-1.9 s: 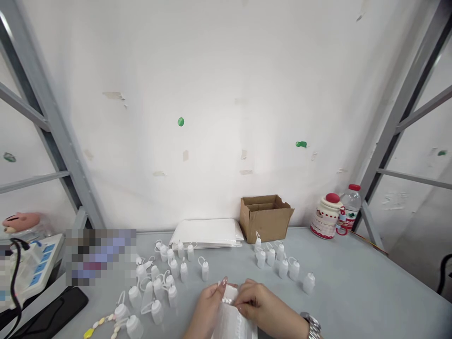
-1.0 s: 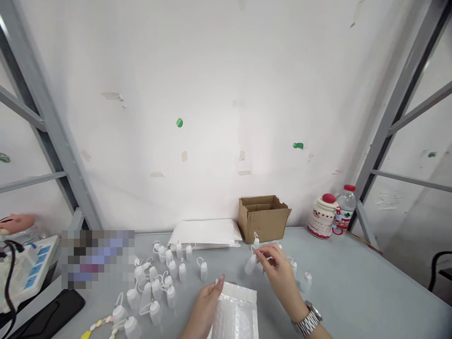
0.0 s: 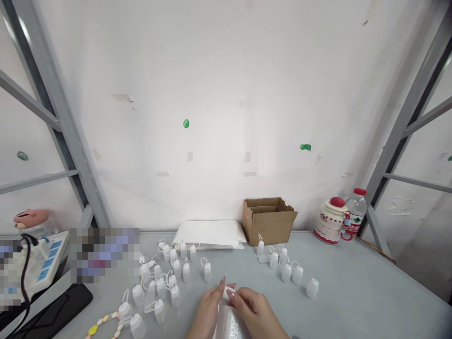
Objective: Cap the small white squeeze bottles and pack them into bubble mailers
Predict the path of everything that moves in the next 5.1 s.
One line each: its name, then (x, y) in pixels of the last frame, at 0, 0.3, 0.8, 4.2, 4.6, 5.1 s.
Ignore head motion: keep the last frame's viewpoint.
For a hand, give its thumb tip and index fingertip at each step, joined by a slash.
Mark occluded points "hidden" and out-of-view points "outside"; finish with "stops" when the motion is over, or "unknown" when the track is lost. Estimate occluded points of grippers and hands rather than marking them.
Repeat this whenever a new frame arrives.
white bubble mailer: (229, 322) (227, 320) (235, 309) (339, 279) stops
white bubble mailer: (209, 232) (209, 232) (209, 232) (209, 232) (209, 232) (221, 211)
left hand: (230, 277)/(237, 287) (225, 275)/(237, 285) (219, 266)/(234, 271) (234, 279)/(238, 283) (236, 284)/(238, 285) (238, 286)/(243, 290)
right hand: (229, 291)/(232, 312) (223, 303)/(230, 326) (242, 292)/(248, 295) (361, 309)/(346, 289) (242, 254)/(237, 240) (251, 234)/(246, 238)

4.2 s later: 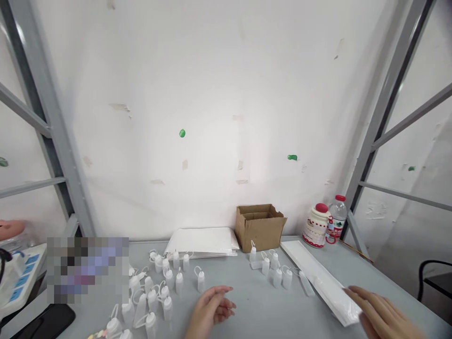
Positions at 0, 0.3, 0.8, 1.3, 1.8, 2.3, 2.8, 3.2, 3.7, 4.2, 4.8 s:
white bubble mailer: (202, 239) (202, 239) (214, 218) (226, 301) (233, 315) (235, 316) (231, 320) (228, 322) (231, 323) (229, 322) (228, 320)
small white squeeze bottle: (306, 283) (306, 283) (306, 283) (306, 283) (302, 280) (270, 260) (235, 285) (240, 284) (242, 300) (238, 304) hidden
left hand: (228, 286)/(231, 290) (230, 291)/(232, 292) (231, 292)/(237, 297) (210, 273)/(210, 270) (228, 292)/(231, 291) (226, 285)/(232, 295) unknown
right hand: (343, 307)/(330, 289) (235, 260)/(230, 247) (243, 241)/(239, 244) (282, 312)/(285, 324) (304, 279)/(305, 281) (270, 259)/(269, 263) (234, 291)/(234, 293) (234, 295)/(238, 295) (237, 292)/(241, 311) (231, 304)/(231, 302) (230, 299)/(234, 316)

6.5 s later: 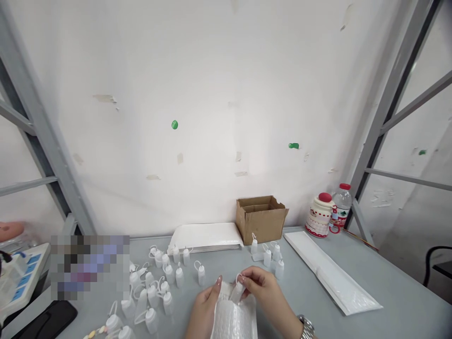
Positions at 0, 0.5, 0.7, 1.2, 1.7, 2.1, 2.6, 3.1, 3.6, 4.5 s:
white bubble mailer: (234, 316) (233, 321) (231, 322) (230, 318) (230, 309) (232, 308) (241, 322) (226, 319) (223, 313) (238, 305)
small white squeeze bottle: (237, 292) (233, 304) hidden hidden hidden hidden hidden hidden hidden hidden
small white squeeze bottle: (279, 268) (279, 268) (279, 268) (279, 268) (279, 268) (256, 269) (240, 309) hidden hidden hidden
left hand: (225, 277)/(230, 298) (226, 278)/(224, 302) (228, 280)/(222, 305) (223, 276)/(222, 300) (217, 272)/(224, 286) (221, 273)/(226, 286) (233, 284)/(241, 307) (228, 281)/(223, 306) (224, 278)/(226, 302) (228, 285)/(231, 279)
right hand: (237, 275)/(239, 284) (229, 293)/(232, 299) (231, 307)/(234, 316) (229, 300)/(236, 319) (275, 246)/(281, 247) (265, 252)/(268, 265) (239, 292)/(237, 303) (226, 308)/(222, 315) (223, 326)/(216, 303) (244, 282)/(240, 275)

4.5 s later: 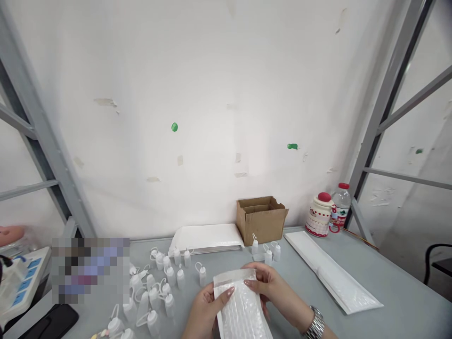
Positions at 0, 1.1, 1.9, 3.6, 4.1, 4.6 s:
white bubble mailer: (240, 306) (334, 298) (344, 267) (331, 266) stops
white bubble mailer: (206, 236) (206, 236) (206, 236) (224, 205) (247, 263) (248, 307)
left hand: (229, 286)/(232, 280) (235, 290)/(241, 289) (232, 287)/(238, 288) (216, 266)/(238, 285) (228, 285)/(229, 265) (236, 297)/(233, 293)
right hand: (245, 283)/(241, 276) (318, 247)/(324, 259) (283, 234)/(282, 225) (248, 229)/(243, 226) unknown

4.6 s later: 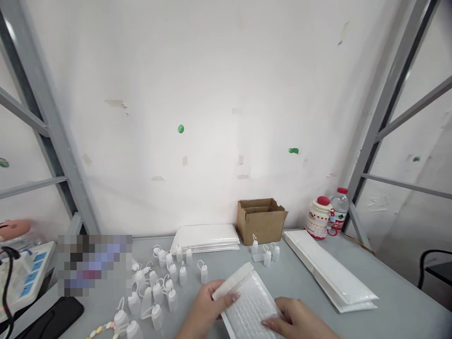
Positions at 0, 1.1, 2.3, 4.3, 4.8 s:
white bubble mailer: (249, 304) (240, 306) (233, 318) (233, 319) (231, 311)
small white squeeze bottle: (267, 258) (236, 276) (237, 309) hidden hidden
small white squeeze bottle: (276, 253) (276, 253) (276, 253) (237, 306) hidden
left hand: (237, 294)/(234, 291) (222, 269)/(229, 284) (225, 276)/(226, 299) (227, 276)/(232, 298) (221, 271)/(231, 285)
right hand: (266, 322)/(275, 335) (244, 271)/(239, 272) (231, 296)/(234, 301) (230, 290)/(232, 293) (244, 264)/(243, 271)

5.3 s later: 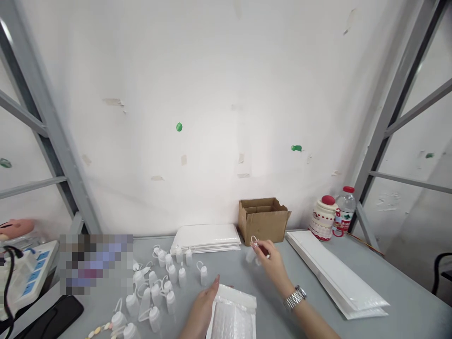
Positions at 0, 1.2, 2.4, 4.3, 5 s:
white bubble mailer: (233, 315) (227, 314) (232, 311) hidden (356, 259)
left hand: (221, 273)/(232, 290) (219, 273)/(228, 277) unknown
right hand: (252, 245)/(250, 248) (229, 292)/(227, 283) (238, 286)/(231, 284) unknown

